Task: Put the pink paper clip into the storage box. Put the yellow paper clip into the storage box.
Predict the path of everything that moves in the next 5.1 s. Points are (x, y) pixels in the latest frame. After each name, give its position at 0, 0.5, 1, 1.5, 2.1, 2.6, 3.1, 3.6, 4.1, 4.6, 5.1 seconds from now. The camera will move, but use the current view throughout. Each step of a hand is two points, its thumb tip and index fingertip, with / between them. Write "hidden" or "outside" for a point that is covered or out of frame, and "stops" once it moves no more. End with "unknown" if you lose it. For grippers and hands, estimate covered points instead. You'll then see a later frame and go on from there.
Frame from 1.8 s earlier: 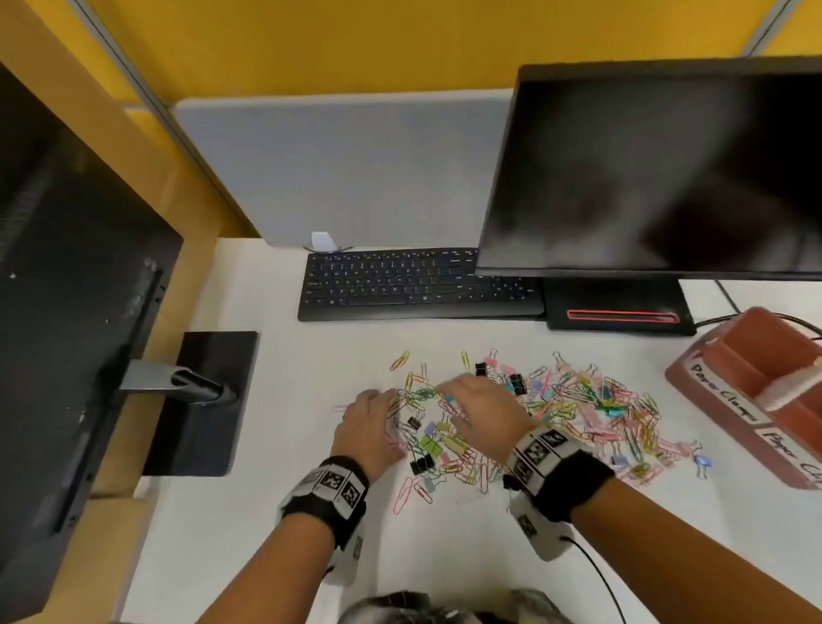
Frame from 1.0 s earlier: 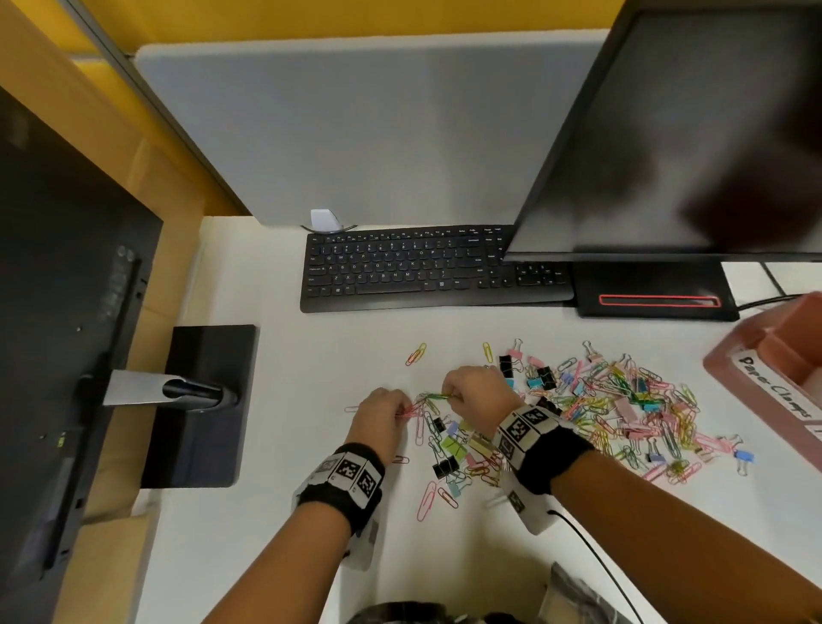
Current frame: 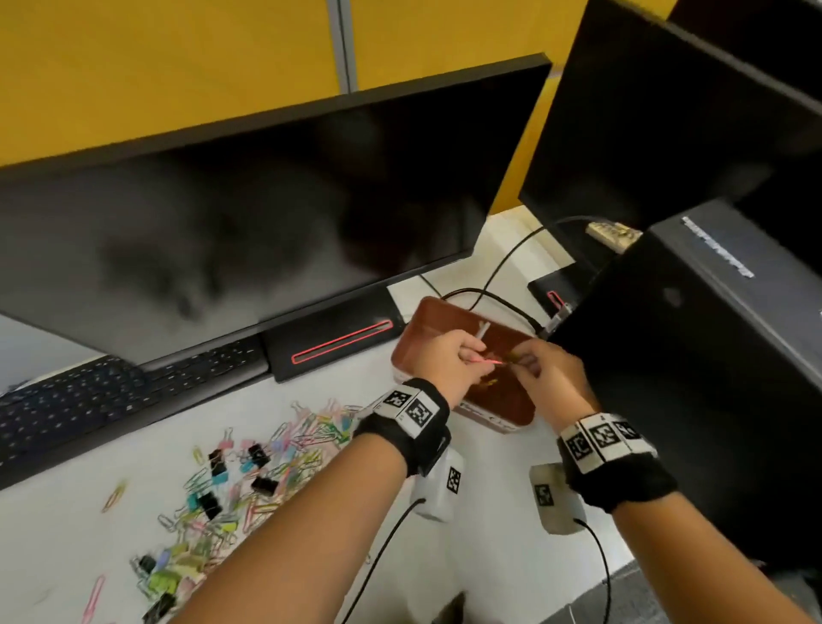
yellow paper clip: (114, 495) (114, 495) (114, 495) (131, 505) (153, 519) hidden hidden hidden (331, 399) hidden hidden
pink and yellow paper clips: hidden hidden hidden hidden (313, 431) (291, 463) (300, 449) (314, 435) (454, 365) (504, 365) hidden
left hand: (494, 368)/(491, 352) (298, 425)/(295, 410) (122, 504)/(93, 482) (118, 494)/(123, 491) (154, 521)/(159, 509) (165, 515)/(169, 513) (203, 477)/(202, 469) (196, 477)/(200, 476) (331, 406)/(331, 403) (486, 366)/(487, 351) (207, 455)/(203, 433)
right hand: (516, 368)/(511, 355) (397, 435)/(378, 415) (297, 441)/(290, 405) (298, 446)/(302, 425) (299, 443)/(305, 434) (291, 471)/(288, 463) (298, 459)/(294, 457) (311, 446)/(304, 443) (457, 379)/(455, 369) (526, 358)/(521, 331) (364, 447)/(349, 421)

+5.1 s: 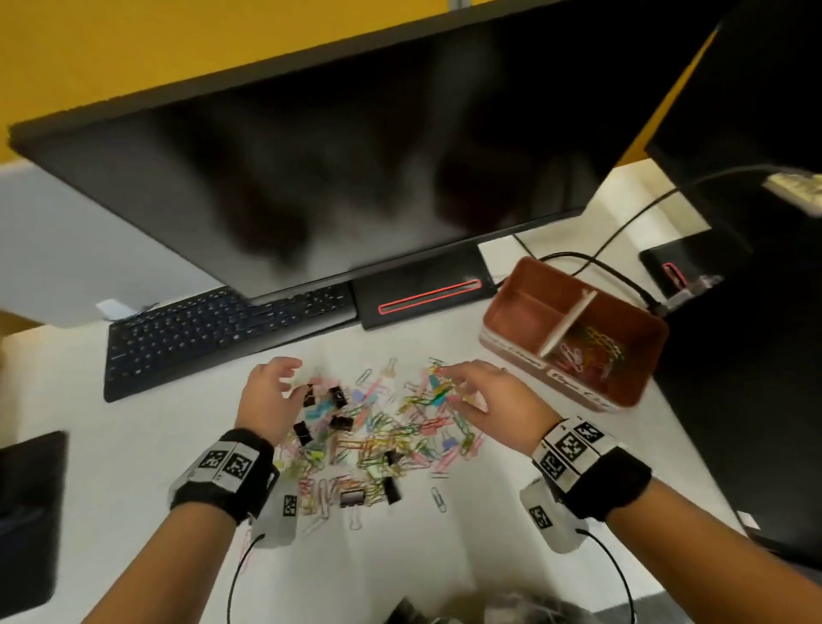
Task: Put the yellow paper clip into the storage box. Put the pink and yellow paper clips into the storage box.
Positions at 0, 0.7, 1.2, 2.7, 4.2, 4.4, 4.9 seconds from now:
pink paper clip: hidden hidden (369, 393) (489, 363) hidden hidden hidden
yellow binder clip: hidden hidden hidden (389, 415) (605, 332) (607, 326) (572, 341)
left hand: (304, 388)/(301, 368) (294, 389)/(296, 393) (289, 396)/(288, 398) (393, 396)/(388, 398) (589, 331)/(589, 324) (598, 331)/(603, 317) (544, 333)/(551, 329)
right hand: (454, 403)/(440, 376) (357, 390)/(350, 379) (376, 393)/(375, 393) (493, 372)/(494, 364) (615, 337)/(616, 339) (618, 330)/(618, 333) (586, 341)/(591, 347)

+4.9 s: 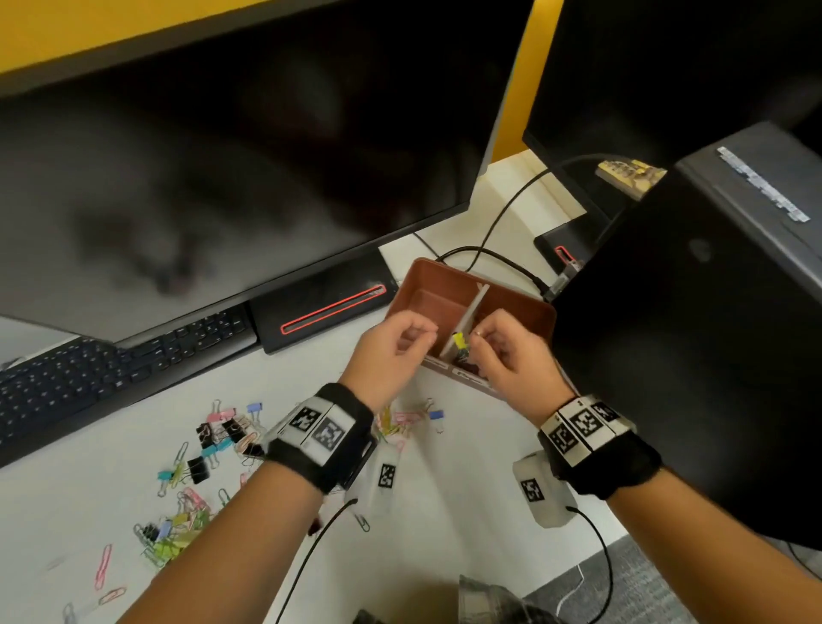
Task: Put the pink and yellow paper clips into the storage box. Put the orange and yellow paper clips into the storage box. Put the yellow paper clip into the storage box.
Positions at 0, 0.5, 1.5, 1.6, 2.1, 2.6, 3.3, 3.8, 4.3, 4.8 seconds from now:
orange paper clips: hidden hidden (250, 471) (235, 464) (452, 297) hidden hidden hidden hidden hidden
yellow paper clip: hidden hidden (293, 449) (303, 431) (490, 314) hidden hidden hidden hidden hidden
yellow paper clip: hidden hidden hidden hidden hidden hidden hidden (285, 466) (281, 469) (298, 424)
red paper clip: hidden hidden hidden hidden hidden hidden hidden hidden (345, 401) (368, 377)
left hand: (433, 336)/(439, 331) (240, 488)/(241, 480) (257, 475)/(259, 464) (253, 470)/(251, 460) (471, 315)/(465, 296) (364, 367)/(368, 352) (295, 491)/(288, 450) (284, 465)/(287, 454) (278, 463)/(284, 461) (290, 429)/(295, 421)
right hand: (472, 339)/(477, 344) (314, 421)/(308, 411) (298, 443)/(299, 443) (307, 428)/(306, 427) (505, 323)/(503, 312) (453, 365)/(442, 352) (347, 441)/(343, 429) (360, 402)/(364, 406) (351, 397)/(351, 398) (383, 383)/(381, 377)

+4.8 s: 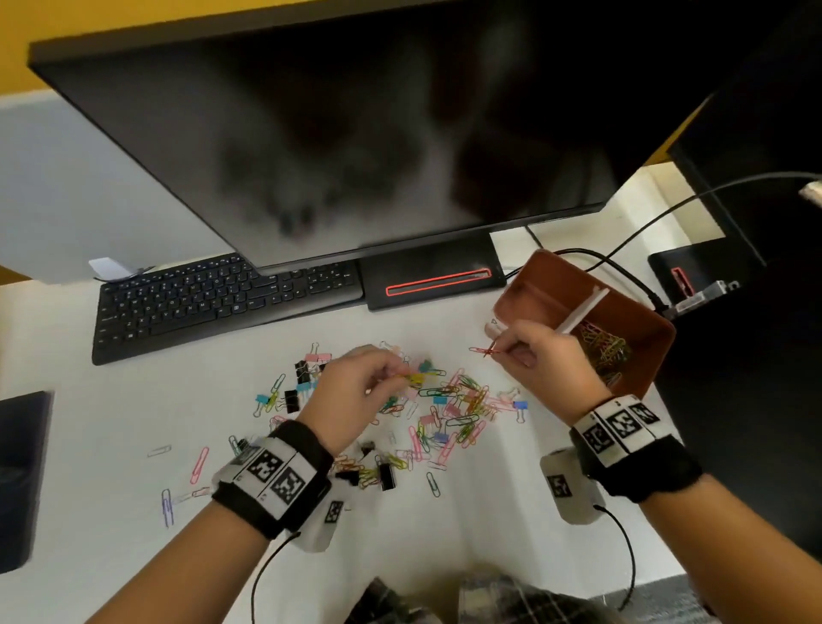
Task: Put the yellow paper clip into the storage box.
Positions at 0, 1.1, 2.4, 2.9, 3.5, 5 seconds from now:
left hand: (407, 381)/(412, 375) (391, 394)/(382, 381) (518, 353)/(516, 347) (579, 326)/(585, 313) (401, 398)/(390, 373) (399, 372)/(395, 371)
right hand: (496, 359)/(497, 353) (466, 390)/(456, 359) (573, 357)/(568, 344) (628, 347)/(617, 333) (446, 382)/(430, 367) (446, 382)/(443, 377)

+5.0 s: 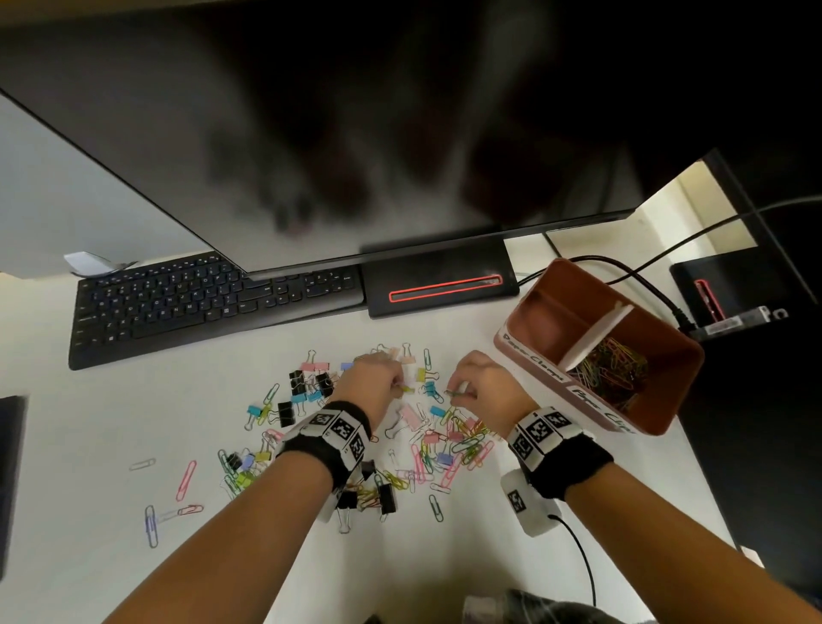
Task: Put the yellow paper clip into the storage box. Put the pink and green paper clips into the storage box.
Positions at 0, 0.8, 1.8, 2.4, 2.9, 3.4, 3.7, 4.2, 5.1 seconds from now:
left hand: (402, 385)/(398, 383) (390, 384)/(392, 380) (465, 378)/(466, 367) (405, 381)/(412, 379) (432, 388)/(428, 381) (414, 402)/(426, 397) (417, 400)/(419, 404) (422, 402)/(419, 400) (425, 474)/(414, 480)
right hand: (452, 397)/(450, 392) (461, 395)/(452, 390) (537, 402)/(517, 386) (451, 368)/(425, 358) (451, 385)/(438, 381) (452, 409)/(444, 412) (462, 403)/(451, 399) (468, 390)/(459, 387) (444, 391)/(436, 391)

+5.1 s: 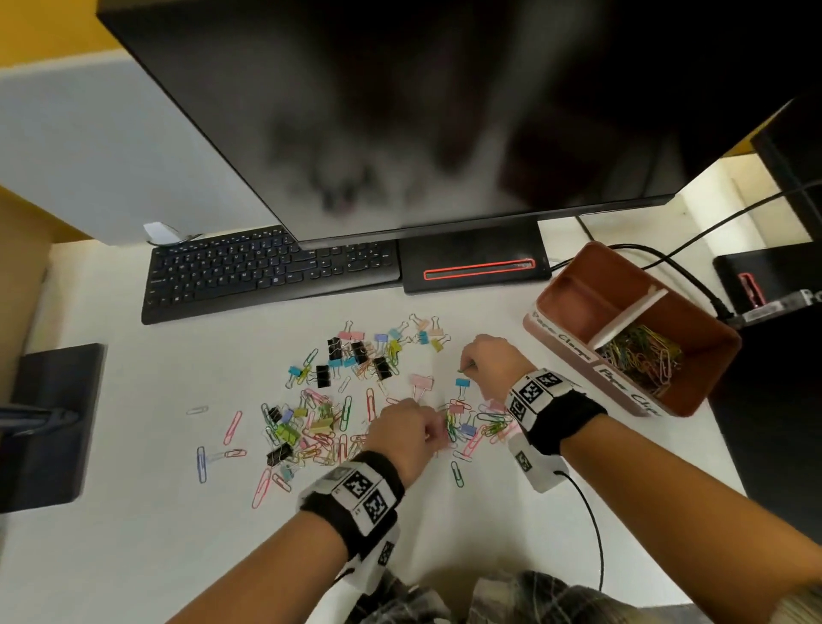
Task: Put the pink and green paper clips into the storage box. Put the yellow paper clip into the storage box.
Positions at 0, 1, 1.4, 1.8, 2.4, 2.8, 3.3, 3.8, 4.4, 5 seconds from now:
pink paper clip: hidden hidden (443, 416) (580, 350) hidden hidden hidden hidden hidden hidden
green paper clips: hidden (483, 413) (492, 399) (659, 335) hidden hidden hidden hidden hidden hidden
yellow paper clip: hidden hidden hidden hidden hidden (505, 380) (499, 383) (503, 388) (497, 393) (578, 349)
orange-yellow paper clip: hidden hidden hidden hidden hidden hidden hidden hidden (462, 408) (570, 368)
left hand: (448, 437)/(438, 442) (427, 417)/(437, 417) (441, 416)/(442, 416) (573, 364)/(575, 358) (542, 321)/(553, 314) (473, 417)/(458, 390) (452, 397)/(448, 397) (443, 412)/(458, 388) (455, 399)/(459, 391) (463, 394)/(466, 395)
right hand: (471, 366)/(463, 365) (488, 414)/(486, 409) (489, 397)/(483, 391) (643, 343)/(639, 325) (597, 369)/(579, 348) (504, 396)/(500, 358) (505, 379)/(505, 376) (518, 391)/(516, 387) (504, 388)/(506, 383) (582, 355)/(592, 354)

